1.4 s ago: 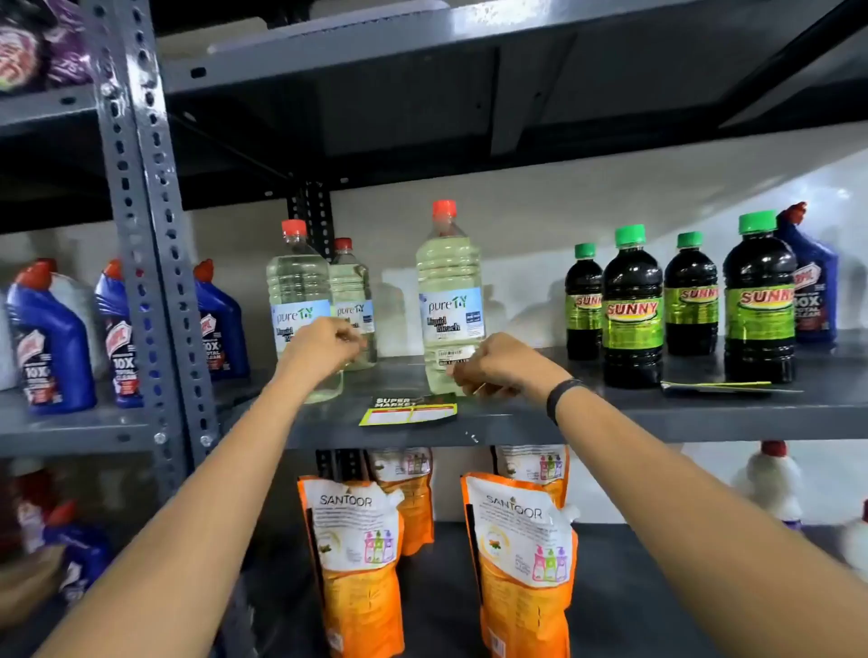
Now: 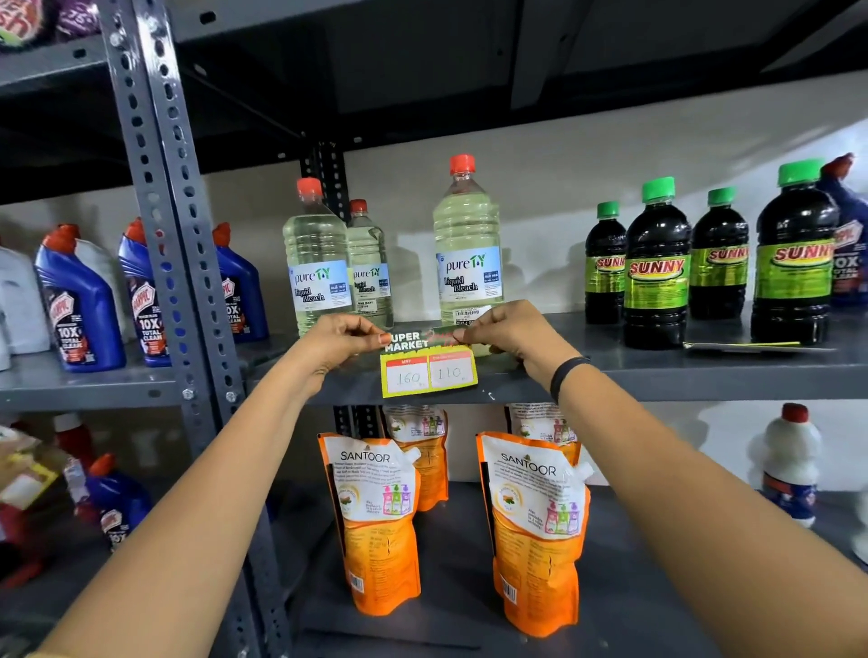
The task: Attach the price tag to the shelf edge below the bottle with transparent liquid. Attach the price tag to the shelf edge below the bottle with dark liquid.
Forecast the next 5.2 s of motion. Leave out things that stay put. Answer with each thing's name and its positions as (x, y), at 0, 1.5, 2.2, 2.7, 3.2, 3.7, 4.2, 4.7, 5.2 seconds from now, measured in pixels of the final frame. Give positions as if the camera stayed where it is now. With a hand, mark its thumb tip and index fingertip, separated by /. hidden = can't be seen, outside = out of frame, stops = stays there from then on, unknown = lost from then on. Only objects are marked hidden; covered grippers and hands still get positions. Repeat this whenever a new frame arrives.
yellow price tag marked 160/110: (427, 364) (444, 422) (445, 405) (449, 404) (441, 404) stops
yellow price tag marked 150/75: (753, 349) (753, 349) (753, 349) (753, 349) (753, 349) (753, 349) (737, 352) (747, 348) (801, 326)
left hand: (391, 341)/(384, 338) (408, 395)/(396, 394) (426, 369)/(409, 362) (446, 369)/(431, 371) (509, 334)/(505, 334) (689, 305)/(682, 313) (695, 336)/(697, 325) (697, 324)/(691, 317) (743, 282)/(733, 280)
right hand: (452, 337)/(471, 337) (481, 394)/(493, 399) (477, 379)/(492, 378) (477, 379)/(491, 372) (571, 352)/(580, 341) (827, 309)/(832, 314) (773, 339)/(776, 340) (783, 329)/(790, 334) (834, 290)/(849, 303)

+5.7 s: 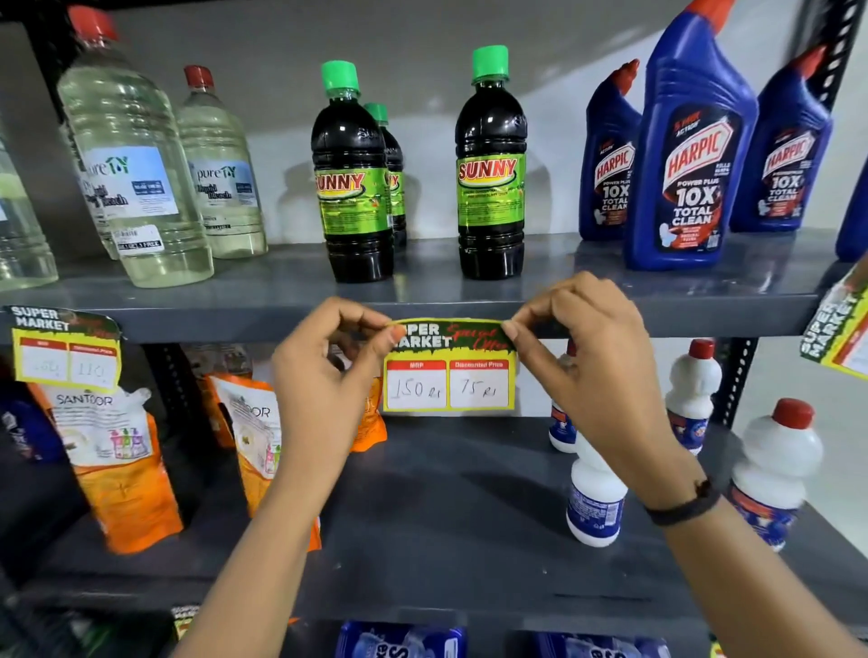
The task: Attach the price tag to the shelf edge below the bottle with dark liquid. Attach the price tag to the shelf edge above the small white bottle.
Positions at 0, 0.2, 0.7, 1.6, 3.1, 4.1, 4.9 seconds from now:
yellow price tag marked 150/75: (449, 366) (449, 378) (448, 376) (449, 347) stops
yellow price tag marked 120/90: (841, 323) (841, 323) (841, 323) (841, 323) outside outside outside
left hand: (398, 323)/(391, 325) (397, 340)/(390, 348) (399, 337)/(391, 347) (402, 313)/(387, 316) (840, 355)/(825, 356) (837, 333)/(862, 350) (846, 338)/(842, 343)
right hand: (508, 321)/(516, 323) (504, 335)/(512, 336) (502, 339)/(513, 337) (505, 304)/(514, 306) outside outside outside

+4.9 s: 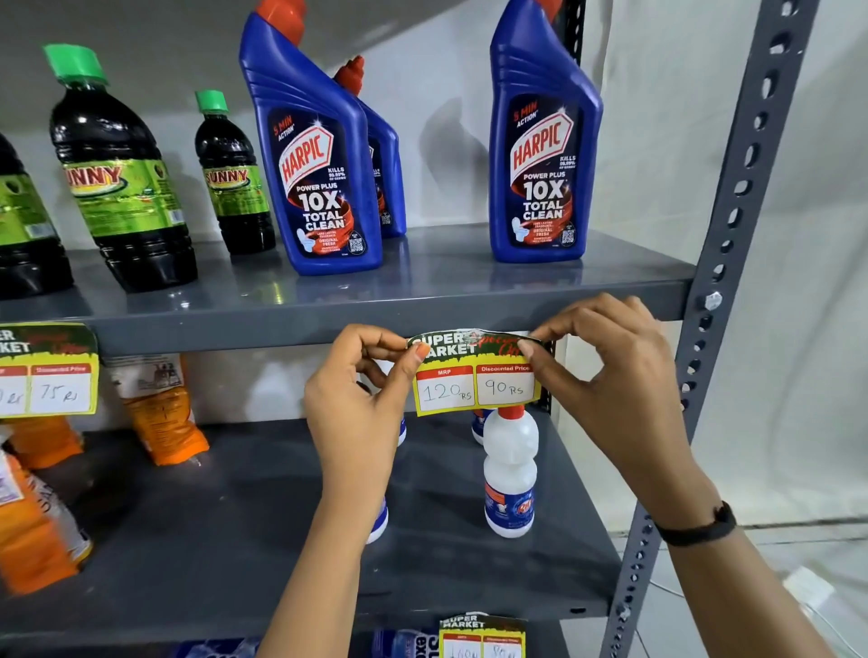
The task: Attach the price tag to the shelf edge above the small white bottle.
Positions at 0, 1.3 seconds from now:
yellow price tag marked 120/90: (475, 370) (471, 336)
left hand: (417, 340)/(403, 346) (417, 300)/(401, 309)
right hand: (521, 344)/(534, 338) (520, 300)/(526, 298)

